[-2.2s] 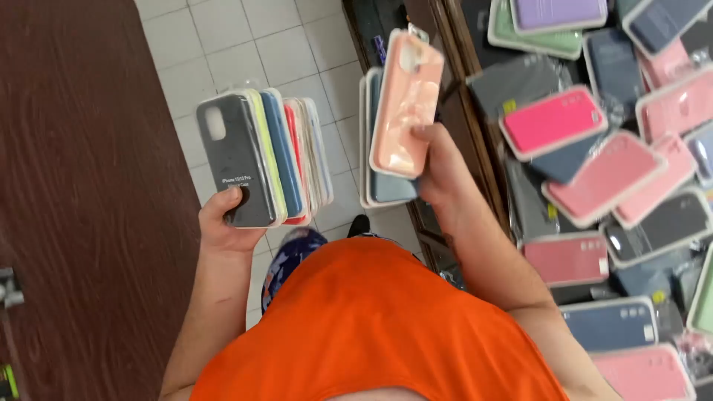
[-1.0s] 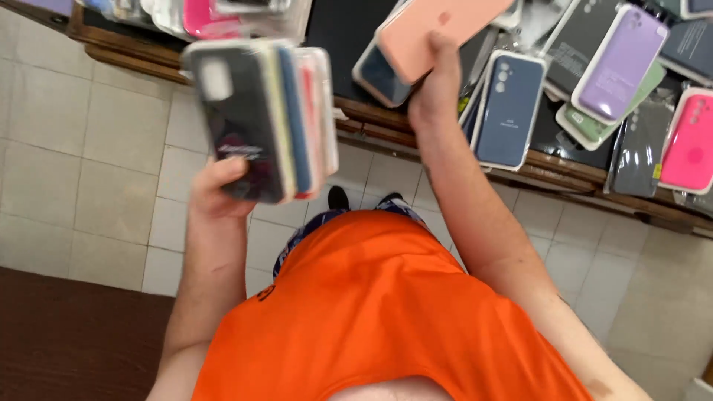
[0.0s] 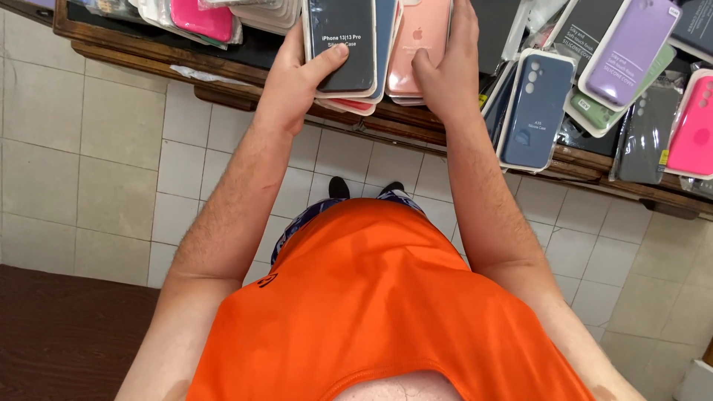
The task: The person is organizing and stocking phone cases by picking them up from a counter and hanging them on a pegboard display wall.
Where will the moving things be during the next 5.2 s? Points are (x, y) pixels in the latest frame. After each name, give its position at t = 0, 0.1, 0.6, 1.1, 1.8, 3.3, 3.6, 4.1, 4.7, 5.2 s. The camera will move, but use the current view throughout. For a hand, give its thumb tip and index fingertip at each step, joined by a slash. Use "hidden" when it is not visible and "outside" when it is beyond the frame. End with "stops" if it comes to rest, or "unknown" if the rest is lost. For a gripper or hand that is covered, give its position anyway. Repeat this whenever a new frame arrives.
stack of phone cases with black case on top: (345, 39) (343, 39) (342, 40) (324, 43) stops
stack of phone cases with peach case on top: (420, 42) (418, 44) (403, 46) stops
left hand: (344, 47)/(335, 13) (340, 50)/(321, 3) (339, 49)/outside (265, 164)/(193, 124) outside outside outside outside unknown
right hand: (427, 50)/outside (428, 53)/outside (410, 64)/(424, 16) (300, 182)/(295, 152) outside outside outside unknown

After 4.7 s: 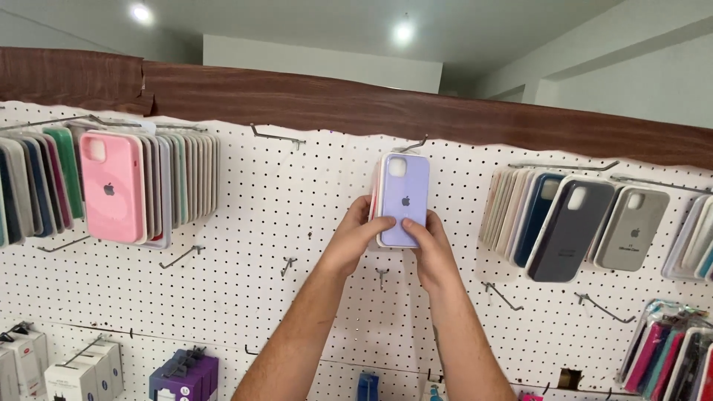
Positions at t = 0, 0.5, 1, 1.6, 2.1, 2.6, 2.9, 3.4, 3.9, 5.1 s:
stack of phone cases with lavender case on top: (403, 200) (424, 197) (450, 182) outside outside hidden hidden hidden hidden hidden
left hand: (399, 221)/(387, 200) (408, 228)/(399, 193) (419, 209)/(397, 144) outside outside unknown
right hand: (398, 215)/(410, 204) (419, 227)/(429, 189) (472, 228)/(439, 174) outside outside unknown

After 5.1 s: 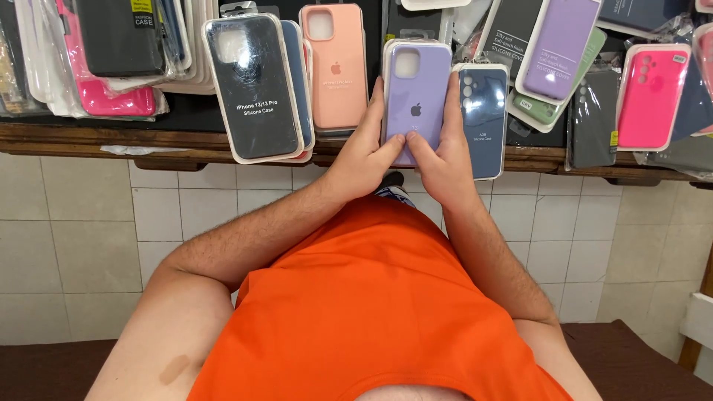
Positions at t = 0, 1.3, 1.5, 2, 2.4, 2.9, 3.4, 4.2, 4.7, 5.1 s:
stack of phone cases with black case on top: (256, 87) (256, 87) (256, 87) (267, 90) (262, 98) (261, 99) (274, 122) (276, 163) (323, 221) (354, 304)
left hand: (401, 133)/(380, 80) (237, 142)/(238, 125) (218, 135)/(210, 110) (250, 116)/(246, 90) (250, 124)/(247, 97) (250, 125)/(250, 100) (270, 154)/(247, 122) (283, 197)/(241, 143) (330, 253)/(298, 203) (357, 383)/(377, 323)
right hand: (415, 133)/(455, 76) (348, 151)/(357, 81) (320, 157)/(325, 90) (325, 149)/(320, 103) (312, 168)/(308, 105) (319, 172)/(303, 136) (313, 166)/(311, 136) (301, 222)/(311, 138) (360, 299)/(372, 168) (419, 255)/(387, 226)

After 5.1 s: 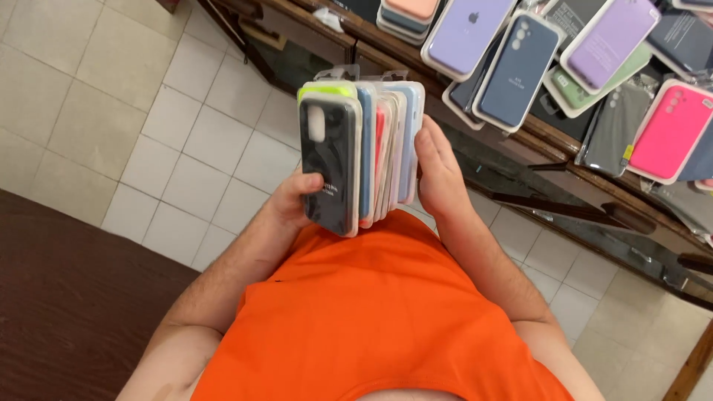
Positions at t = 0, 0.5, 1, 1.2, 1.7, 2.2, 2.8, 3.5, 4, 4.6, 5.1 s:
stack of phone cases with black case on top: (343, 159) (299, 189) (105, 146) (39, 141) (15, 128) (12, 117) (4, 97) (13, 229) outside outside outside
light blue phone case: (410, 139) (364, 154) (171, 85) (104, 71) (69, 56) (78, 60) outside outside outside outside outside
lilac phone case: hidden hidden hidden (103, 94) (92, 96) hidden hidden hidden hidden hidden outside
left hand: (324, 188)/(365, 154) (291, 223)/(315, 183) (121, 185)/(145, 144) (70, 182)/(90, 146) (34, 166)/(48, 133) (40, 168)/(62, 102) (45, 95)/(50, 112) (64, 215)/(50, 239) outside outside (27, 310)/outside
right hand: (426, 134)/(403, 113) (363, 119)/(349, 105) (150, 33)/(151, 32) (71, 17)/(81, 20) outside (33, 6)/outside outside outside outside outside outside

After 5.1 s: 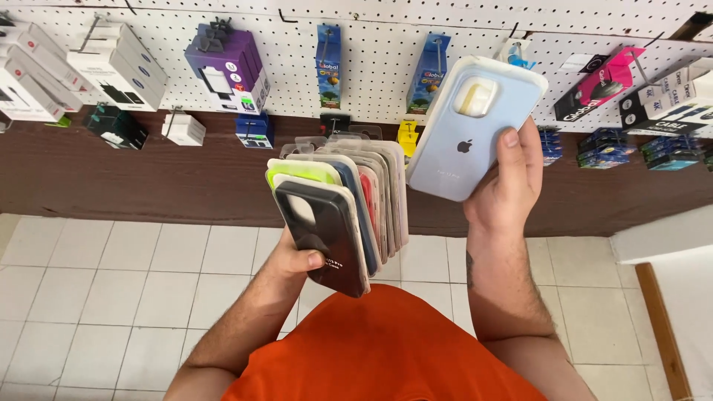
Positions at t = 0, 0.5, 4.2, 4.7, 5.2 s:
stack of phone cases with black case on top: (332, 223) (355, 216) hidden hidden (436, 117)
lilac phone case: (402, 195) (420, 190) outside outside outside
left hand: (332, 264)/(337, 202) (352, 251)/(358, 186) unknown
right hand: (514, 131)/(511, 100) (481, 130)/(523, 74) unknown

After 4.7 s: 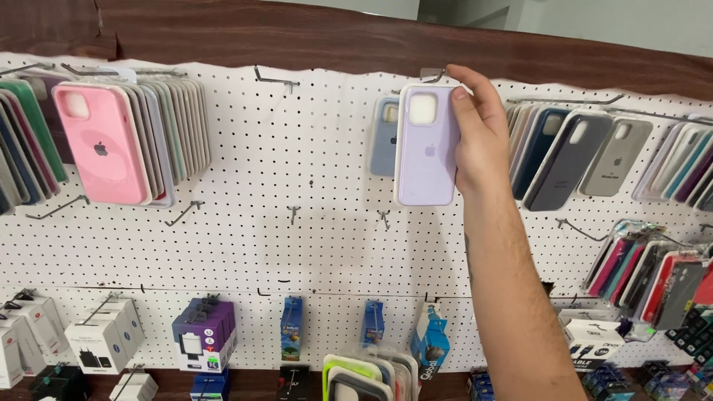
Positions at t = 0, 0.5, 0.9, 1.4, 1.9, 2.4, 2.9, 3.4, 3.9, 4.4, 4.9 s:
stack of phone cases with black case on top: hidden (355, 384) outside outside hidden hidden hidden hidden hidden hidden hidden
lilac phone case: (428, 145) (411, 143) (397, 135) hidden hidden hidden hidden hidden hidden hidden hidden
right hand: (459, 89)/(453, 70) (433, 96)/(427, 82) (434, 139)/(442, 134) outside outside unknown

